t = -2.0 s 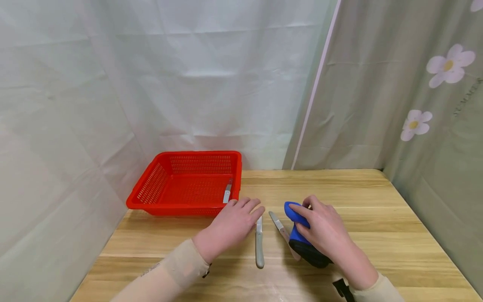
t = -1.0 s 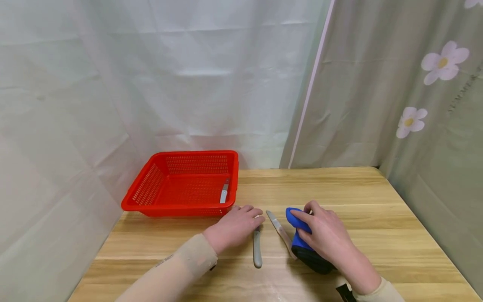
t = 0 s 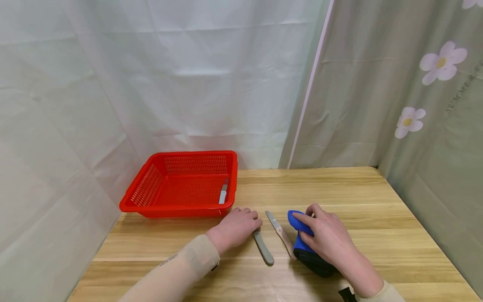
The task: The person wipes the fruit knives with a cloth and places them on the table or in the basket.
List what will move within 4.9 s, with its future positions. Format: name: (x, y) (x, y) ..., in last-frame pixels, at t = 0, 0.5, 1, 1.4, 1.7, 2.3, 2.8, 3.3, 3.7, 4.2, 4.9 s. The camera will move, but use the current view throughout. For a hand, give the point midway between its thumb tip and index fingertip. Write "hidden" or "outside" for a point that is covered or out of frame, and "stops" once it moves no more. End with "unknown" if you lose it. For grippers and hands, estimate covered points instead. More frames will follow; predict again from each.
grey-handled fruit knife: (258, 238) (259, 237) (263, 241) (270, 248) (259, 240) (255, 230) (250, 233) (248, 230) (245, 220) (244, 207) (242, 207)
blue and black cloth: (306, 243) (307, 244) (307, 243) (308, 244) (309, 244) (307, 243) (306, 242) (303, 241) (302, 234) (292, 225) (274, 222)
left hand: (246, 231) (245, 231) (254, 236) (259, 251) (257, 253) (245, 245) (237, 236) (232, 235) (231, 224) (233, 213) (233, 212)
right hand: (288, 225) (289, 225) (290, 225) (291, 224) (291, 224) (291, 223) (290, 224) (286, 222) (286, 214) (276, 207) (257, 206)

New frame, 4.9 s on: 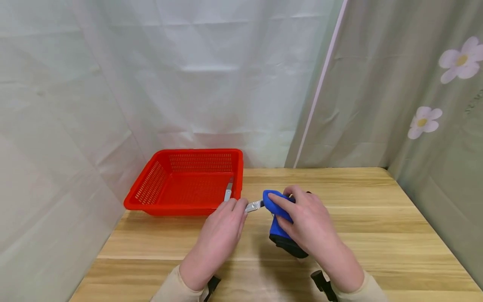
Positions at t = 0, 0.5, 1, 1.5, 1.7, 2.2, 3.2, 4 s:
blue and black cloth: (281, 224) (278, 228) (282, 226) (292, 223) (295, 222) (289, 220) (279, 230) (291, 225)
right hand: (264, 208) (259, 214) (265, 210) (275, 204) (279, 202) (273, 202) (260, 213) (274, 205)

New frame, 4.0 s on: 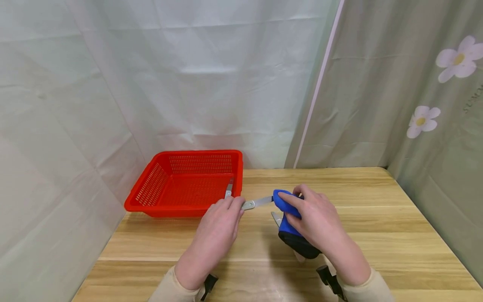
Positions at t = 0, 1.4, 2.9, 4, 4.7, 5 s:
blue and black cloth: (291, 225) (295, 223) (278, 231) (286, 226) (293, 222) (292, 220)
right hand: (274, 205) (281, 202) (259, 215) (269, 207) (278, 202) (278, 200)

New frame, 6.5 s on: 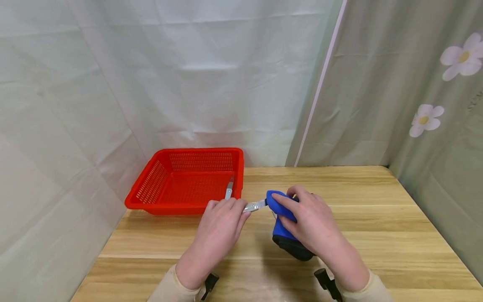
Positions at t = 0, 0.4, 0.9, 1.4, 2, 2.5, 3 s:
grey-handled fruit knife: (248, 208) (247, 207) (247, 206) (246, 206) (241, 209) (229, 196) hidden
blue and black cloth: (285, 226) (291, 223) (297, 222) (297, 222) (295, 221) (291, 219) hidden
left hand: (240, 213) (239, 212) (239, 212) (238, 213) (231, 215) (217, 205) unknown
right hand: (267, 208) (275, 203) (282, 201) (283, 200) (280, 201) (276, 199) unknown

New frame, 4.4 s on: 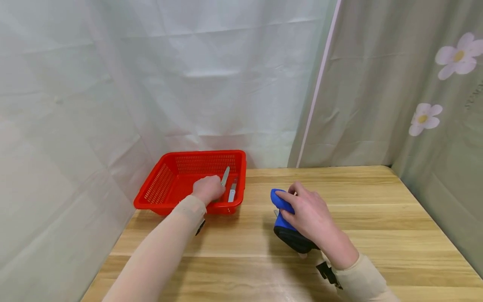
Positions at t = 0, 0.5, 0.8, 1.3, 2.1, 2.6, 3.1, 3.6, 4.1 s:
blue and black cloth: (286, 221) (286, 222) (287, 223) (287, 225) (291, 225) (301, 225) (310, 226) (319, 227) (325, 229)
left hand: (213, 195) (215, 200) (216, 201) (216, 201) (214, 191) (218, 184) (230, 186) (246, 196) (257, 206)
right hand: (270, 202) (270, 204) (271, 205) (271, 206) (275, 206) (284, 206) (295, 207) (303, 207) (309, 210)

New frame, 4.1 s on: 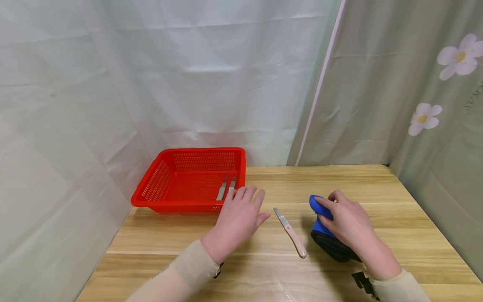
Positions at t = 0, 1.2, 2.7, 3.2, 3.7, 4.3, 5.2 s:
pink-handled fruit knife: (290, 231) (290, 233) (277, 226) (274, 226) (270, 227) (260, 217) (248, 211)
blue and black cloth: (325, 228) (338, 235) (337, 237) (334, 237) (331, 238) (320, 231) (296, 222)
left hand: (257, 205) (293, 238) (275, 248) (263, 236) (255, 233) (247, 224) (237, 216)
right hand: (309, 209) (322, 214) (321, 216) (320, 216) (316, 217) (304, 211) (279, 202)

